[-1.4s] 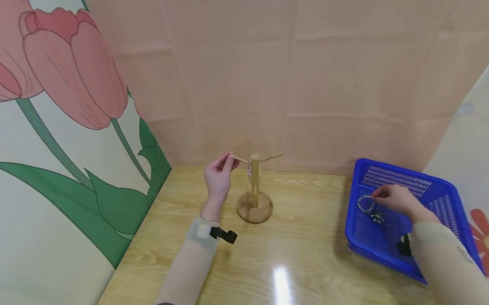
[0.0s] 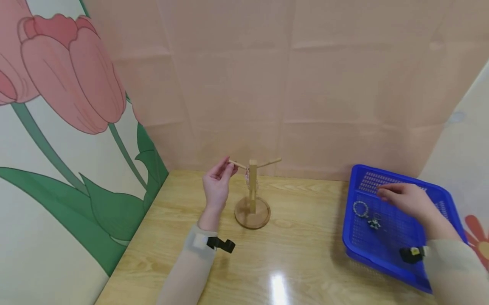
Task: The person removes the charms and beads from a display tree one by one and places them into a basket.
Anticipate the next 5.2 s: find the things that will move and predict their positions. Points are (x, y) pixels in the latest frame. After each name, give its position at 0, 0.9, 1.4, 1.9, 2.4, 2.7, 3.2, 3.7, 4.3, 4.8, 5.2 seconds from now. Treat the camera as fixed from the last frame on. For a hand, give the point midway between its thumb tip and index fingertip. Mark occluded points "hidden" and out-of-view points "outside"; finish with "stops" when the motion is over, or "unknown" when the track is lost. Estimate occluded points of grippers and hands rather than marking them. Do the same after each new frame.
wooden display tree: (252, 194) (252, 194) (252, 194) (252, 194) (254, 192) (255, 191) (259, 193) (262, 196) (263, 199) stops
left hand: (240, 160) (236, 166) (248, 185) (262, 200) (264, 199) (262, 199) (260, 198) (257, 195) (254, 193) stops
right hand: (388, 189) (380, 183) (370, 181) (357, 183) (344, 183) (336, 185) (322, 187) (308, 187) (297, 190) (286, 196) (283, 196)

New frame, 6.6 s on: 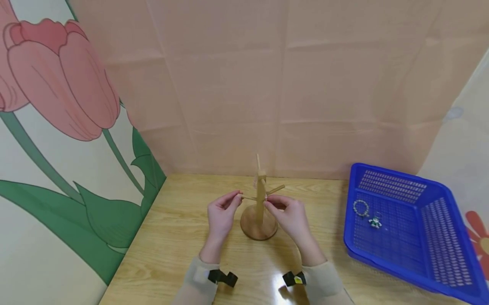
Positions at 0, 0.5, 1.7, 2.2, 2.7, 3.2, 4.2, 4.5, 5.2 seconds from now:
pink bead bracelet with pink charm: (266, 202) (266, 202) (267, 202) (272, 198) (278, 196) (282, 196) (286, 194) (288, 194) (291, 193)
right hand: (273, 202) (273, 201) (277, 199) (283, 195) (289, 192) (294, 190) (298, 188) (300, 188) (303, 186)

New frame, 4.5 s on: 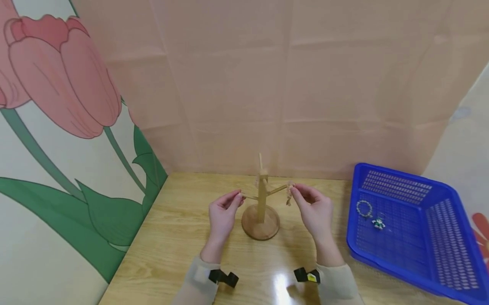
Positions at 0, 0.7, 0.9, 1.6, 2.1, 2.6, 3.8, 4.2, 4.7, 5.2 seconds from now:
pink bead bracelet with pink charm: (290, 194) (293, 193) (293, 192) (294, 191) (301, 189) (315, 179) (360, 190) (370, 195) (377, 202) (388, 208)
right hand: (302, 188) (305, 186) (306, 186) (308, 185) (316, 183) (329, 172) (374, 184) (385, 188) (391, 195) (402, 200)

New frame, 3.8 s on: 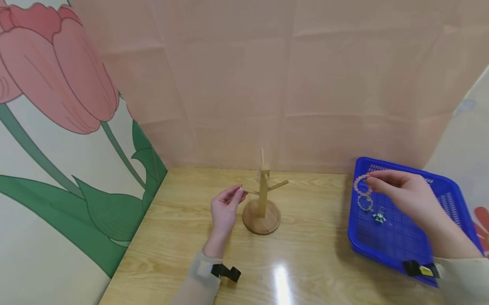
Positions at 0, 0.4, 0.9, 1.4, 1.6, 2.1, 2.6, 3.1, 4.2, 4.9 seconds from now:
pink bead bracelet with pink charm: (363, 186) (373, 190) (380, 198) (390, 203) (392, 205) (399, 212) (403, 224) stops
right hand: (377, 179) (387, 184) (393, 190) (404, 195) (407, 197) (415, 206) (418, 217) (418, 220) (415, 199) (394, 191)

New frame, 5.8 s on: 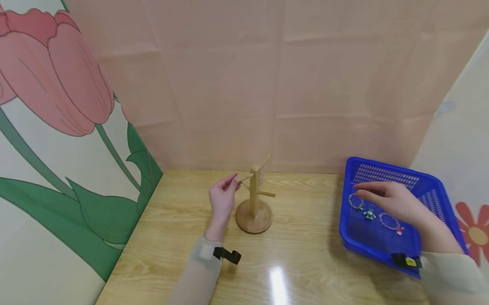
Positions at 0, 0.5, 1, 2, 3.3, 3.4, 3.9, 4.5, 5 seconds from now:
pale pink bead bracelet with red charm: (261, 177) (261, 177) (261, 177) (261, 177) (259, 175) (260, 174) (265, 169) (266, 165) (267, 165)
right hand: (366, 191) (356, 190) (340, 183) (291, 179) (271, 177) (273, 175) (279, 168) (284, 163) (285, 162)

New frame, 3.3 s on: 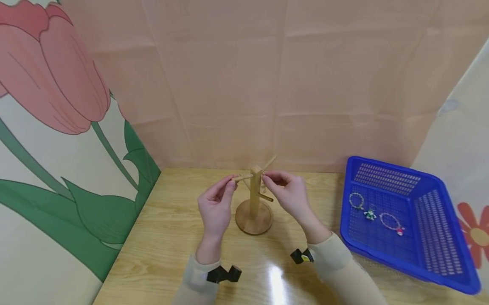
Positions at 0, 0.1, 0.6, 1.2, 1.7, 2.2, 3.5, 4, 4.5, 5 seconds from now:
pale pink bead bracelet with red charm: (264, 180) (265, 179) (270, 173) (274, 168) (276, 167) (281, 164) (338, 175) (357, 187) (359, 197) (364, 215)
right hand: (272, 177) (274, 175) (281, 168) (286, 163) (287, 162) (291, 159) (353, 167) (369, 182) (373, 190) (376, 208)

